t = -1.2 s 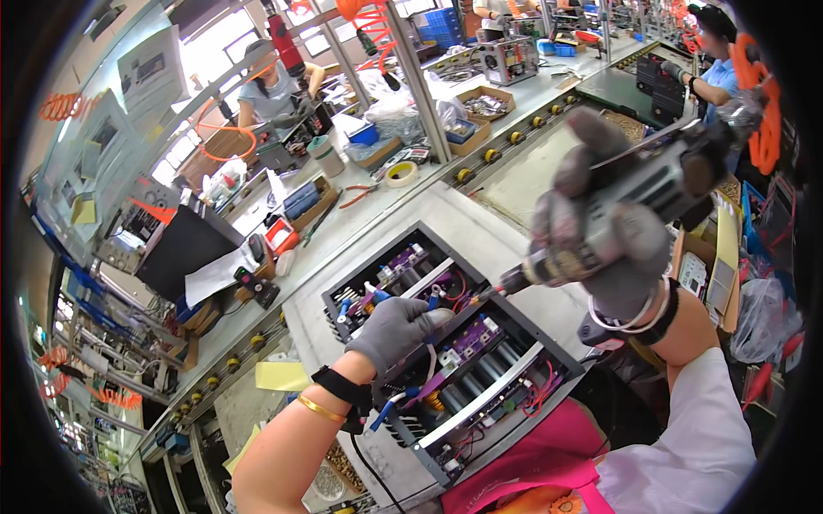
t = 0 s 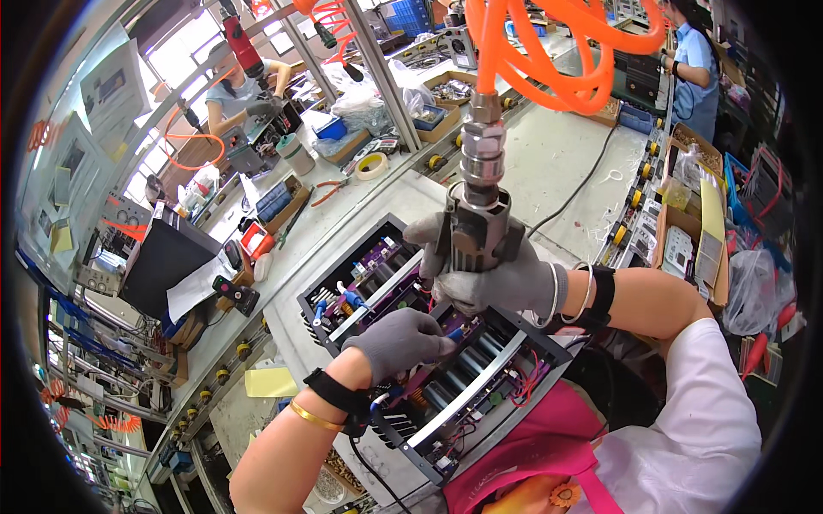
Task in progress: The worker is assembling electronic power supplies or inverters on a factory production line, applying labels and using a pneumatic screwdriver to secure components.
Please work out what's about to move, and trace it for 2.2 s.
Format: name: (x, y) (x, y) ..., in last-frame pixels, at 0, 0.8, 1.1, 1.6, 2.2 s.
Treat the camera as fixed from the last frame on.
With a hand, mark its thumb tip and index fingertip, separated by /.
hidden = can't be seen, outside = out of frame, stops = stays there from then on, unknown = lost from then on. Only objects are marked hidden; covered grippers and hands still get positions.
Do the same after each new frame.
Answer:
grey pneumatic screwdriver: (473, 231) (432, 243) (441, 211) (629, 259) (644, 274)
left hand: (455, 346)/(440, 349) (435, 330)/(428, 325) (380, 323)/(390, 316) (375, 340)/(405, 345) (373, 335)/(415, 349)
right hand: (436, 281)/(412, 244) (413, 292)/(398, 267) (414, 272)/(395, 236) (554, 316)/(464, 147) (573, 347)/(492, 154)

